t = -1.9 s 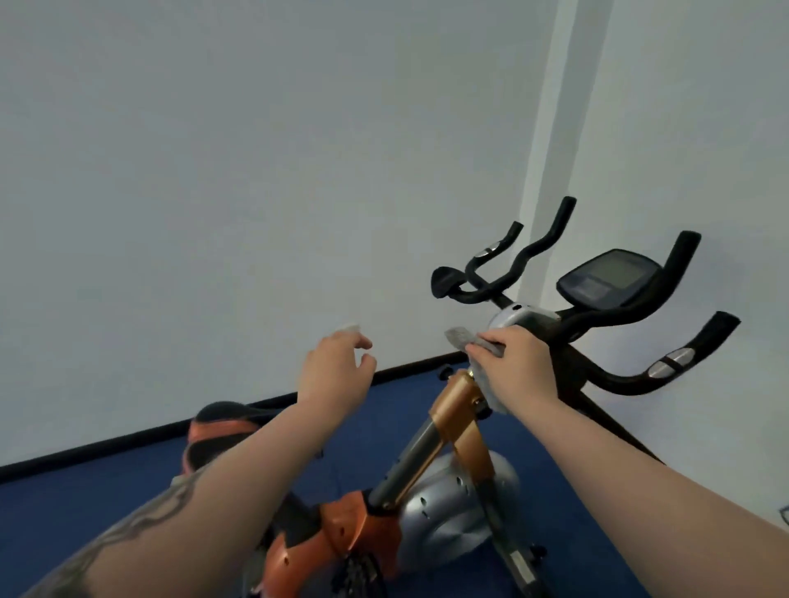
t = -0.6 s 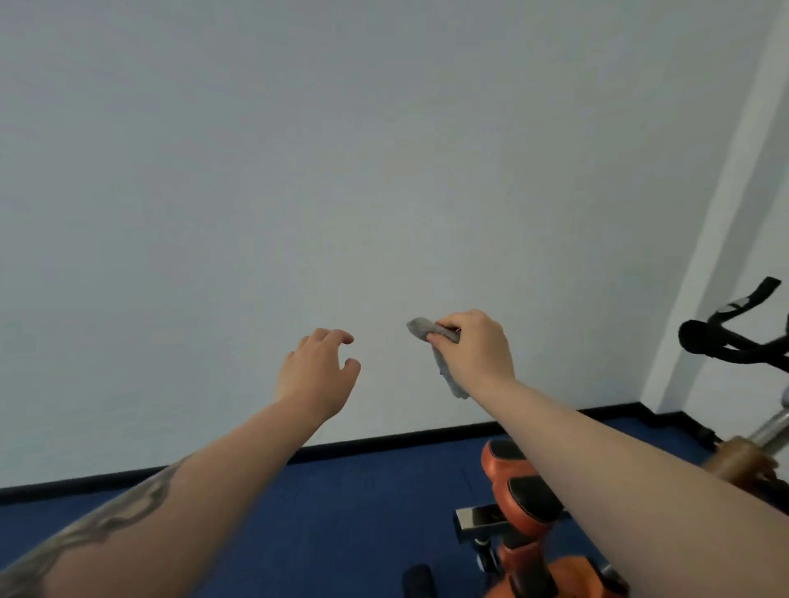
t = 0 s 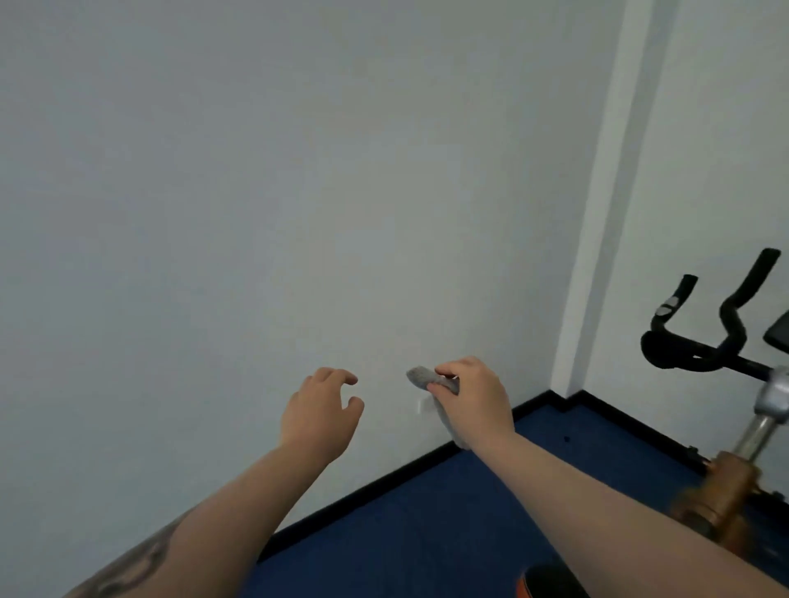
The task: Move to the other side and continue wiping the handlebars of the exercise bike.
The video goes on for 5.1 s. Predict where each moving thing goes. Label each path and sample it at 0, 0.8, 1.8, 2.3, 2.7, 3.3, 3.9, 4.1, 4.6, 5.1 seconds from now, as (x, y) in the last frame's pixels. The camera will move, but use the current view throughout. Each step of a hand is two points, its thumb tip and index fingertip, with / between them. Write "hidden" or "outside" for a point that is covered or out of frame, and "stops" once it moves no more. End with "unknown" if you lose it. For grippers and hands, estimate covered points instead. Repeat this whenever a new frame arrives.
gray cleaning cloth: (435, 388) (522, 318) (678, 326) (669, 344) (668, 336) (660, 347) (689, 334) (674, 344) (713, 346) (722, 345)
left hand: (352, 392)/(355, 375) (468, 305)/(476, 300) (643, 317)/(657, 314) (654, 334)/(668, 329) (652, 333)/(667, 329) (657, 333)/(669, 329) (663, 337)/(681, 332) (664, 337)/(680, 332) (673, 338)/(682, 331) (694, 335)/(698, 333)
right hand: (430, 379)/(433, 374) (520, 310)/(532, 307) (677, 327)/(681, 325) (657, 353)/(665, 345) (656, 344)/(663, 335) (665, 354)/(662, 345) (688, 345)/(688, 333) (661, 357)/(670, 343) (732, 336)/(732, 334) (713, 352)/(717, 345)

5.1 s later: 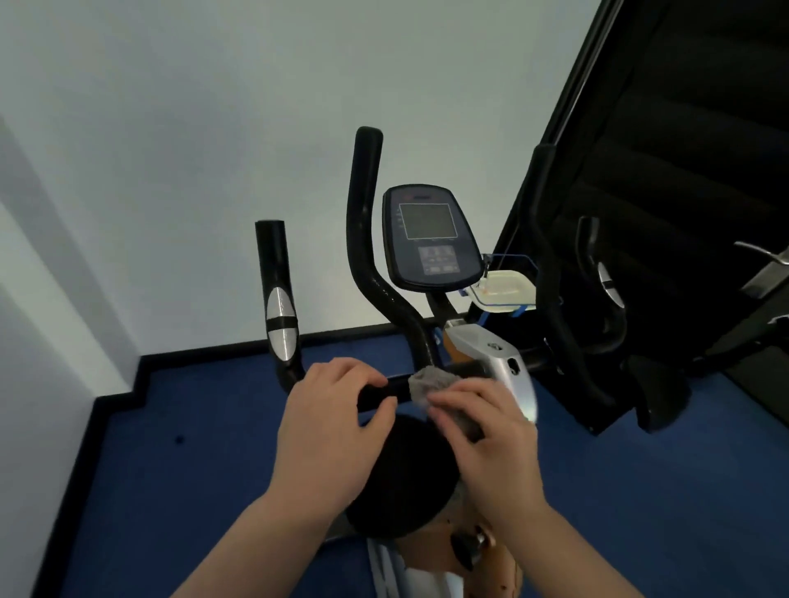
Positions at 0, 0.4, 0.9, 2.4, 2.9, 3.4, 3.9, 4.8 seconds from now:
gray cleaning cloth: (436, 390) (460, 410) (434, 366) (419, 375) (448, 418) (464, 403) (443, 412) (390, 306)
left hand: (393, 398)/(389, 386) (406, 407)/(400, 381) (418, 408)/(407, 375) (407, 410)/(397, 382) (405, 411)/(397, 376) (406, 413)/(397, 378) (408, 416)/(398, 387) (414, 412)/(398, 379)
right hand: (433, 410)/(433, 395) (449, 422)/(449, 394) (431, 382)/(429, 361) (423, 376)/(402, 366) (421, 396)/(403, 395) (445, 372)/(419, 364) (445, 430)/(432, 410) (387, 287)/(373, 281)

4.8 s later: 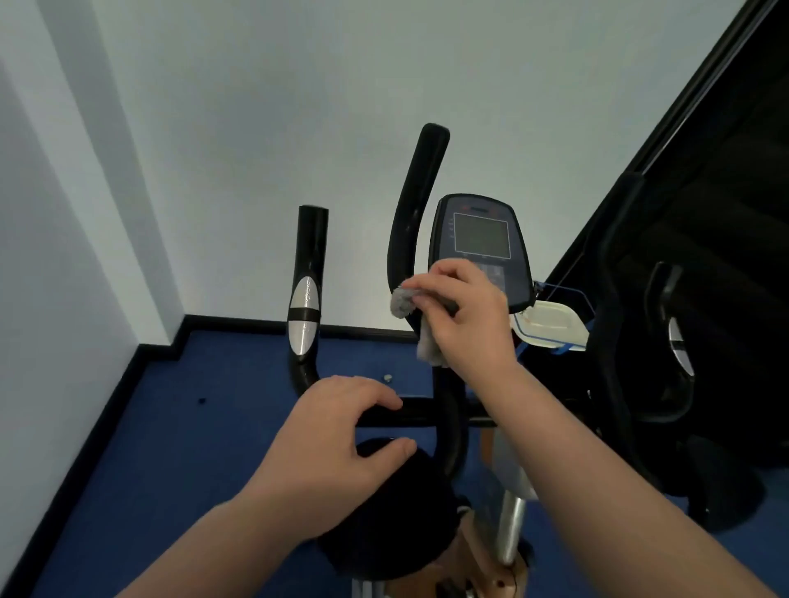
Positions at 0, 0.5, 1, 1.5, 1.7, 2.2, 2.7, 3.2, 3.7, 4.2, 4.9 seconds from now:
gray cleaning cloth: (420, 319) (399, 282) (410, 255) (454, 88) (429, 161) (416, 231) (420, 174) (419, 275) (403, 296) (404, 311) (466, 322)
left hand: (421, 446)/(412, 402) (333, 256)/(339, 235) (339, 238)/(341, 211) (337, 244)/(342, 217) (338, 247)/(344, 218) (337, 241)/(342, 218) (334, 235)/(340, 218) stops
right hand: (422, 298)/(408, 289) (395, 259)/(384, 253) (413, 247)/(403, 232) (451, 66)/(439, 42) (436, 146)/(428, 122) (433, 206)/(445, 189) (428, 157)/(416, 145) (404, 237)/(388, 235) (413, 288)/(389, 285) (420, 302)/(393, 305) (436, 284)/(421, 281)

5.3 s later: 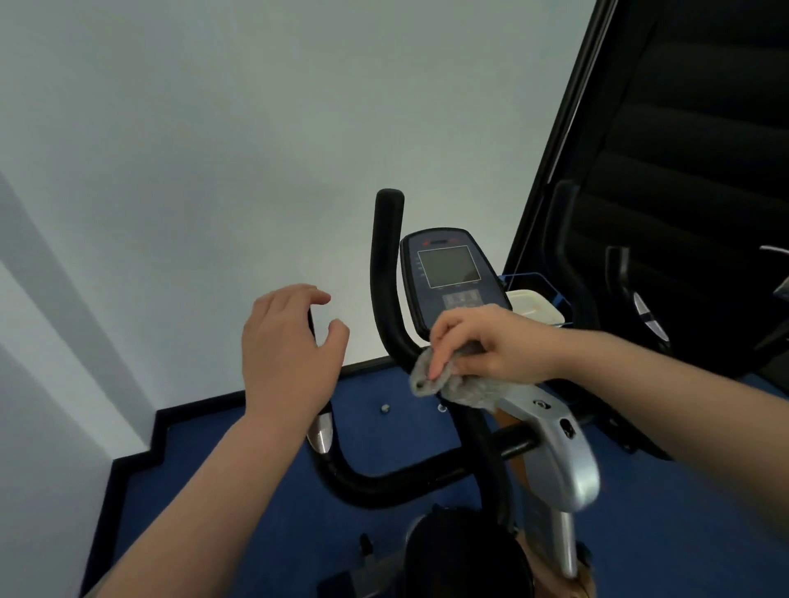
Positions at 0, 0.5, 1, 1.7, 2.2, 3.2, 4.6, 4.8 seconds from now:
gray cleaning cloth: (452, 382) (452, 379) (529, 543) (522, 445) (517, 434) (470, 491) (366, 510) (399, 507)
left hand: (330, 322)/(326, 296) (412, 398)/(419, 373) (448, 464)/(453, 442) (453, 468)/(449, 442) (453, 468)/(449, 441) (446, 529)/(389, 447) (433, 579)/(312, 500) (437, 590)/(296, 502)
right hand: (446, 369)/(429, 375) (449, 372)/(432, 367) (528, 539)/(505, 529) (531, 442)/(512, 431) (531, 428)/(510, 416) (466, 489)/(450, 497) (345, 510)/(329, 506) (418, 511)/(397, 515)

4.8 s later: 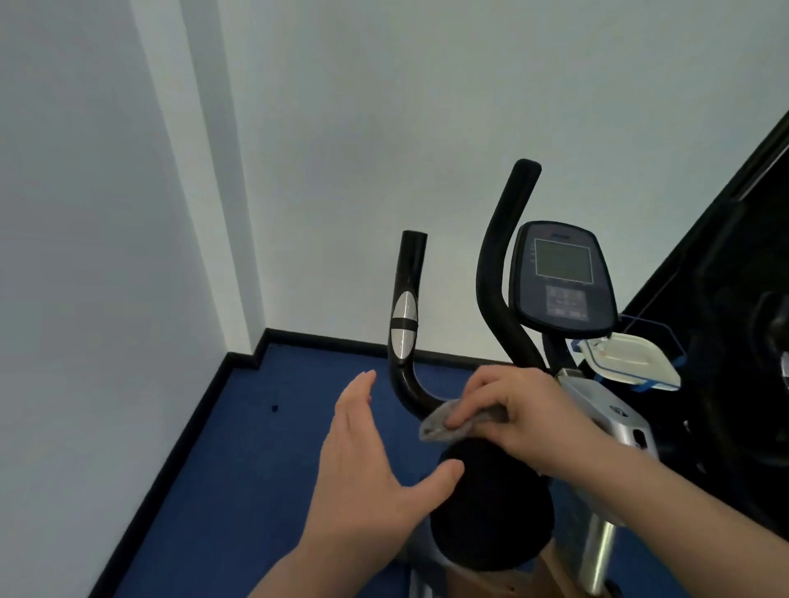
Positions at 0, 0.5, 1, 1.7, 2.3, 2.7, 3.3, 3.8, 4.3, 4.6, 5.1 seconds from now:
gray cleaning cloth: (449, 422) (432, 398) (403, 328) (398, 303) (421, 270) (412, 280) (428, 409) (443, 410) (386, 381) (399, 379) (394, 306)
left hand: (464, 475)/(376, 366) (391, 340)/(375, 294) (385, 311)/(397, 285) (385, 261)/(397, 226) (386, 248)/(398, 217) (381, 271)/(400, 245) (409, 326)/(433, 298) (407, 328)/(428, 298) (378, 279)/(399, 248) (376, 276)/(399, 245) (378, 255)/(402, 221)
right hand: (464, 434)/(446, 425) (420, 379)/(422, 365) (409, 310)/(407, 292) (409, 286)/(404, 269) (428, 241)/(428, 223) (429, 250)/(417, 229) (434, 380)/(424, 376) (435, 384)/(437, 369) (374, 392)/(411, 342) (371, 398)/(407, 362) (371, 320)/(421, 299)

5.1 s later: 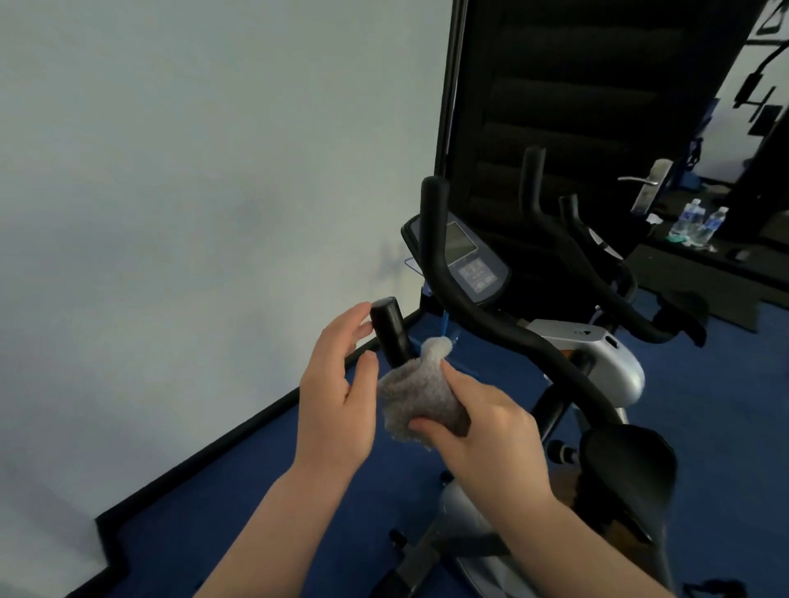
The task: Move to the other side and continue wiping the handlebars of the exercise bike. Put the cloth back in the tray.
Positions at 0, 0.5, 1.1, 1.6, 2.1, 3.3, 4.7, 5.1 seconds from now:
gray cleaning cloth: (419, 392) (385, 317) (412, 360) (472, 441) (728, 507) hidden outside outside
left hand: (367, 355)/(373, 304) (367, 340)/(369, 297) (395, 349)/(389, 303) (453, 426)/(433, 362) (639, 464)/(627, 401) unknown
right hand: (411, 424)/(438, 365) (376, 333)/(387, 324) (414, 369)/(401, 340) (481, 449)/(461, 401) (749, 535)/(729, 449) unknown

